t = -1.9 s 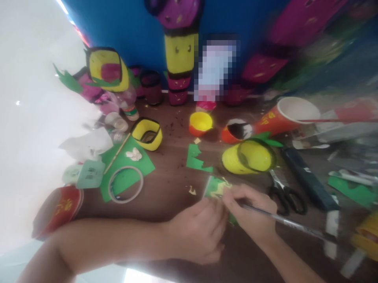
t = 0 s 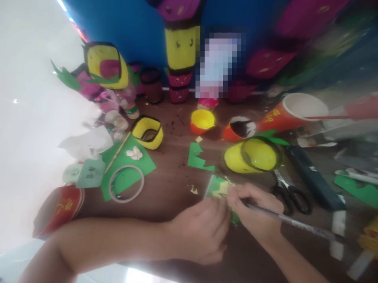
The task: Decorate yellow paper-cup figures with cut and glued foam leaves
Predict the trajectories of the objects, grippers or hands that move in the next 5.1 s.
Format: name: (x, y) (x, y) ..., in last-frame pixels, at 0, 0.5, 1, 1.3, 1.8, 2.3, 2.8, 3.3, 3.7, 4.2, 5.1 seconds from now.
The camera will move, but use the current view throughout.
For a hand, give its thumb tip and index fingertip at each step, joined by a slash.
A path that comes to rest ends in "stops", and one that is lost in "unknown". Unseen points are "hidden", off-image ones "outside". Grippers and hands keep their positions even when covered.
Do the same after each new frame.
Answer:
clear pen with black grip: (286, 219) (284, 222) (286, 224) (284, 223) (294, 239) (290, 238) (297, 237) (300, 242) (302, 233) (304, 226) (283, 217)
pale yellow paper piece: (223, 189) (224, 189) (223, 189) (223, 189) (229, 194) (227, 190) (228, 196) (229, 193) (229, 193) (227, 193) (225, 187)
right hand: (228, 185)/(235, 203) (227, 185)/(233, 204) (228, 186)/(234, 205) (226, 186)/(232, 205) (236, 190)/(235, 199) (229, 194)/(231, 196) (232, 194)/(231, 198) (235, 198)/(234, 204) (234, 194)/(236, 201) (240, 191)/(246, 203) (228, 188)/(233, 205)

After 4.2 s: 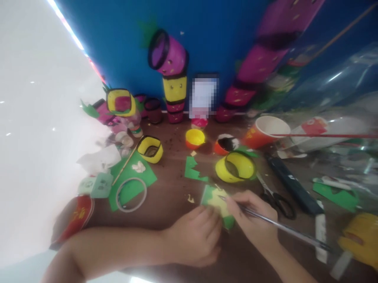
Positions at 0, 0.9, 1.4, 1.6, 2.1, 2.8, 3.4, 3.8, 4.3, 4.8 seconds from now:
clear pen with black grip: (275, 223) (261, 217) (260, 217) (261, 218) (261, 218) (261, 219) (290, 234) (303, 262) (284, 248) (254, 218)
pale yellow paper piece: (219, 201) (217, 195) (217, 196) (217, 195) (217, 196) (217, 196) (225, 207) (223, 211) (223, 211) (216, 208)
left hand: (221, 250)/(222, 221) (222, 247)/(223, 221) (220, 246)/(222, 222) (221, 245)/(223, 220) (221, 245)/(222, 222) (221, 245)/(222, 221) (218, 246)/(223, 222) (218, 247)/(217, 224) (217, 247)/(219, 223) (212, 222)/(209, 208)
right hand: (227, 197)/(233, 207) (218, 196)/(224, 211) (217, 196)/(223, 211) (218, 196)/(223, 211) (218, 196)/(224, 211) (219, 196)/(224, 211) (248, 198)/(248, 198) (268, 221)/(260, 210) (230, 203)/(232, 209) (273, 200)/(277, 199)

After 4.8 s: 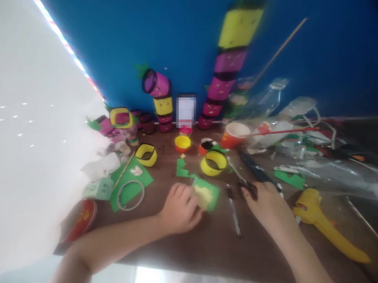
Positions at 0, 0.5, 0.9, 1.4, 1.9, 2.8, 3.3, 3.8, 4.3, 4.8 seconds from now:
black-handled scissors: (243, 182) (249, 188) (239, 198) (223, 214) (218, 211) (217, 210) (216, 211) (217, 211) (217, 215) (217, 217)
pale yellow paper piece: (203, 197) (197, 193) (195, 191) (198, 197) (199, 199) (201, 198) (200, 199) (199, 199) (196, 199) (193, 198)
left hand: (200, 209)/(197, 198) (189, 189)/(189, 190) (187, 185)/(188, 180) (189, 189)/(192, 186) (191, 190)/(193, 187) (192, 192)/(194, 189) (191, 192)/(194, 188) (190, 191)/(193, 188) (190, 190)/(191, 187) (189, 191)/(188, 186)
right hand: (245, 186)/(248, 186) (262, 196)/(260, 199) unknown

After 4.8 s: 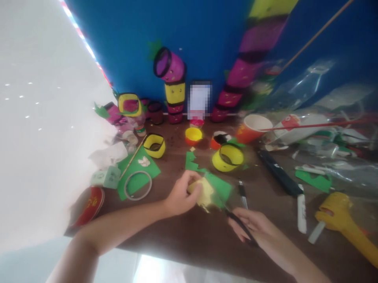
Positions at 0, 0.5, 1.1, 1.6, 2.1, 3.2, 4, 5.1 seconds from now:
black-handled scissors: (232, 215) (234, 214) (235, 216) (234, 218) (233, 219) (227, 219) (222, 215) (222, 220)
pale yellow paper piece: (204, 193) (205, 188) (208, 183) (211, 183) (212, 183) (212, 187) (207, 177) (208, 190)
left hand: (200, 186)/(199, 180) (205, 192)/(199, 177) (203, 182)/(194, 173) (201, 181)/(204, 180) (200, 181)/(207, 175) (198, 180)/(211, 178) (203, 183)/(201, 188) (204, 180)/(200, 188)
right hand: (227, 220)/(238, 230) (229, 221)/(240, 231) (230, 225)/(244, 236) (230, 227)/(246, 239) (228, 227)/(243, 238) (228, 233)/(245, 241) (217, 220)/(230, 232) (220, 231)/(235, 240)

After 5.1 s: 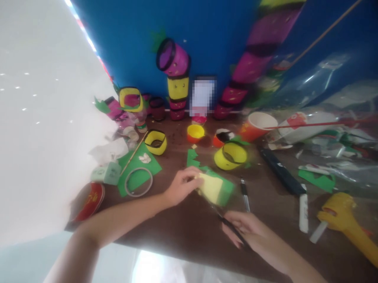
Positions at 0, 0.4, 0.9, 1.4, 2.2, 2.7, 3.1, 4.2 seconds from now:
black-handled scissors: (223, 219) (222, 220) (221, 206) stops
pale yellow paper piece: (210, 188) (211, 191) (219, 180) (217, 181) (216, 185) (214, 190) stops
left hand: (206, 178)/(202, 186) (208, 182)/(201, 189) (203, 180)/(198, 178) (203, 177)/(200, 185) (203, 177)/(200, 183) (203, 180)/(202, 184) stops
right hand: (222, 229)/(237, 238) (222, 231)/(236, 240) (218, 214)/(223, 223) (215, 212)/(219, 222) (217, 215)/(223, 225) stops

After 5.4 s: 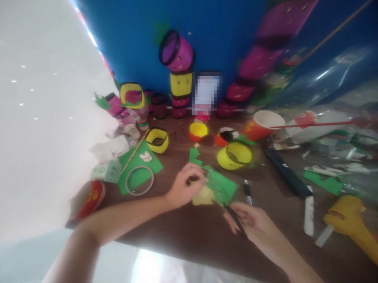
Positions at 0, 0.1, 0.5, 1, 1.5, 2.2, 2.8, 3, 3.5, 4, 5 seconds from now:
black-handled scissors: (228, 208) (233, 206) (210, 178) (208, 173) (208, 173) (195, 169) (203, 168) (203, 166) (197, 171) stops
yellow hot glue gun: (354, 224) (354, 224) (354, 224) (354, 224) (354, 224) (354, 224) (354, 224) (354, 224) (354, 224) (350, 227) (333, 235)
jagged green foam scrap: (196, 156) (196, 156) (190, 154) (188, 151) stops
left hand: (205, 179)/(203, 183) (205, 178)/(203, 184) (206, 186)/(207, 188) (212, 189)/(209, 190) (213, 206)/(213, 204) (202, 198)/(200, 196) (208, 175)/(209, 172) (218, 172)/(216, 169) (181, 148)/(184, 150) (211, 216)/(223, 199) (219, 218)/(224, 198)
right hand: (220, 216)/(232, 225) (223, 213)/(232, 217) (224, 194)/(219, 193) (216, 190)/(212, 194) (241, 193)/(237, 196) (236, 193)/(229, 198) (249, 203)/(242, 205) (258, 215)/(250, 215) (348, 253)/(329, 240) (364, 241)/(369, 225) (299, 223)/(290, 227)

